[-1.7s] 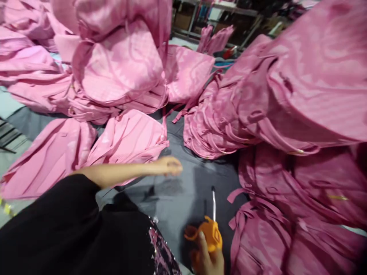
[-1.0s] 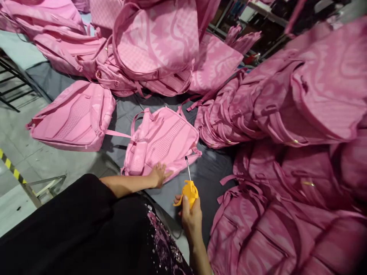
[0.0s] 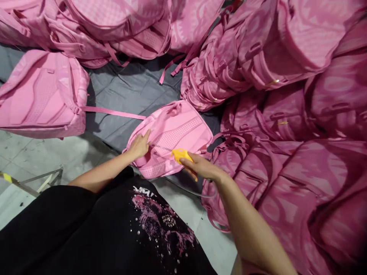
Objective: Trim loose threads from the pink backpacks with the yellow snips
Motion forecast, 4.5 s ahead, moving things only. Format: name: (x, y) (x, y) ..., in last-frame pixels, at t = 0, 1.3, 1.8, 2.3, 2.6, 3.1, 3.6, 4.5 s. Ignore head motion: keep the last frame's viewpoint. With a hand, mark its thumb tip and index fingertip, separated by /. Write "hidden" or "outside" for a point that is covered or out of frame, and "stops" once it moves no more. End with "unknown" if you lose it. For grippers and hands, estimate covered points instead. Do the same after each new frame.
yellow tool with thin metal tip: (181, 156) (174, 195) (161, 183) (173, 178) (175, 186) (150, 183) (158, 180) (159, 182)
pink patterned backpack: (171, 137) (184, 141) (184, 139) (190, 136) (191, 137) (193, 139) (191, 136) (169, 130)
left hand: (151, 140)/(148, 133) (149, 138)/(150, 140) (150, 139)/(154, 142) (155, 136)/(162, 146) (153, 134)/(164, 144) (162, 133)/(170, 144) (162, 164)/(177, 159) (153, 177)/(157, 166)
right hand: (182, 151)/(184, 154) (172, 200)/(174, 202) (160, 187)/(162, 187) (170, 182)/(172, 184) (172, 186)/(173, 187) (149, 189)/(151, 189) (155, 186)/(156, 185) (157, 184)/(158, 182)

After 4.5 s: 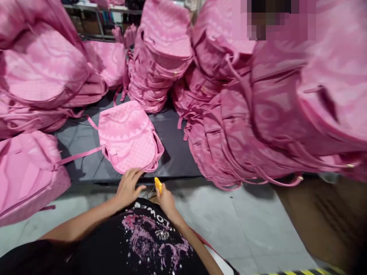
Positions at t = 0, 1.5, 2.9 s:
yellow tool with thin metal tip: (158, 186) (143, 162) (156, 167)
pink patterned backpack: (130, 137) (147, 140) (143, 132)
left hand: (146, 183)/(145, 171) (158, 136)/(161, 137) (162, 134)/(161, 136)
right hand: (157, 188)/(159, 187) (137, 155)/(139, 157) (159, 161)/(157, 172)

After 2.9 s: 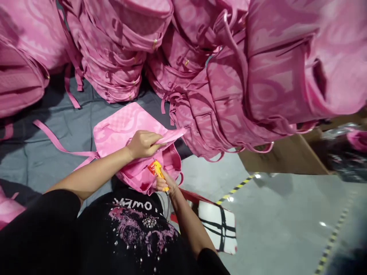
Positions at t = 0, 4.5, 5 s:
yellow tool with thin metal tip: (158, 170) (112, 163) (94, 165)
pink patterned backpack: (138, 145) (160, 122) (160, 122)
pink patterned backpack: (8, 210) (1, 195) (66, 166)
left hand: (165, 142)/(161, 142) outside (40, 202)/(27, 194)
right hand: (159, 162)/(161, 175) (103, 171)/(110, 163) (86, 166)/(95, 167)

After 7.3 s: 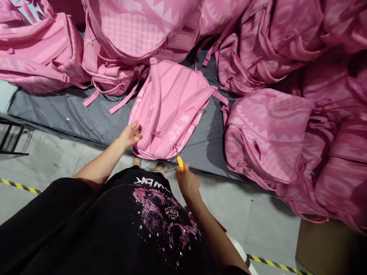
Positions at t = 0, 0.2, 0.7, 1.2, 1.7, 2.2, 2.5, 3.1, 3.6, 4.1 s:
yellow tool with thin metal tip: (180, 163) (177, 160) (184, 162) (163, 170) (164, 168) (174, 178) (172, 180) (177, 173) (182, 166) (183, 174)
pink patterned backpack: (171, 109) (170, 109) (172, 105) (172, 102) (174, 101) (186, 107) (178, 111) (197, 136) (180, 121) (176, 120)
left hand: (138, 120)/(139, 126) (138, 119)/(139, 126) (137, 115)/(148, 124) (143, 114)/(151, 123) (165, 140)/(180, 130) (168, 147)/(167, 144) (150, 141)/(165, 132) (203, 153)/(201, 154) (189, 109)/(189, 111) (189, 99)/(185, 105)
right hand: (179, 168)/(183, 170) (175, 164)/(179, 167) (178, 163)/(182, 167) (161, 178)/(164, 179) (162, 170)/(164, 171) (169, 178)/(172, 175) (169, 181)/(169, 181) unknown

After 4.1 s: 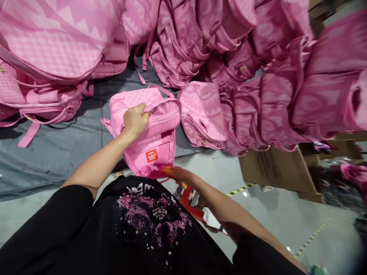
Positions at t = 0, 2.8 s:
yellow tool with thin metal tip: (168, 170) (173, 127)
left hand: (148, 109)/(147, 115) (157, 167)/(159, 168)
right hand: (166, 165)/(171, 170) (167, 132)/(178, 132)

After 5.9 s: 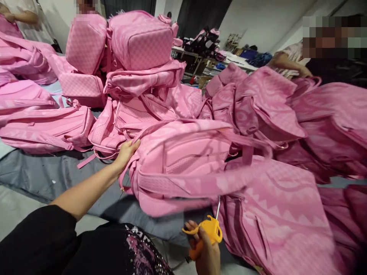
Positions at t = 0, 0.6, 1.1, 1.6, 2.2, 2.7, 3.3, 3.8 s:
yellow tool with thin metal tip: (210, 230) (203, 239) (190, 195) (215, 210) (253, 230) outside (157, 246) (174, 250)
pink patterned backpack: (181, 167) (167, 194) (167, 195) (165, 194) (170, 191) (173, 190) (176, 191) (178, 188)
left hand: (144, 144)/(143, 149) (152, 209)/(151, 188) (138, 185)/(145, 197) (162, 211)/(161, 192) (165, 211)/(164, 209) (144, 193)/(142, 193) (145, 190)/(148, 198) (144, 181)/(153, 191)
right hand: (201, 224)/(196, 223) (199, 248)/(187, 245) (190, 197)/(193, 197) unknown

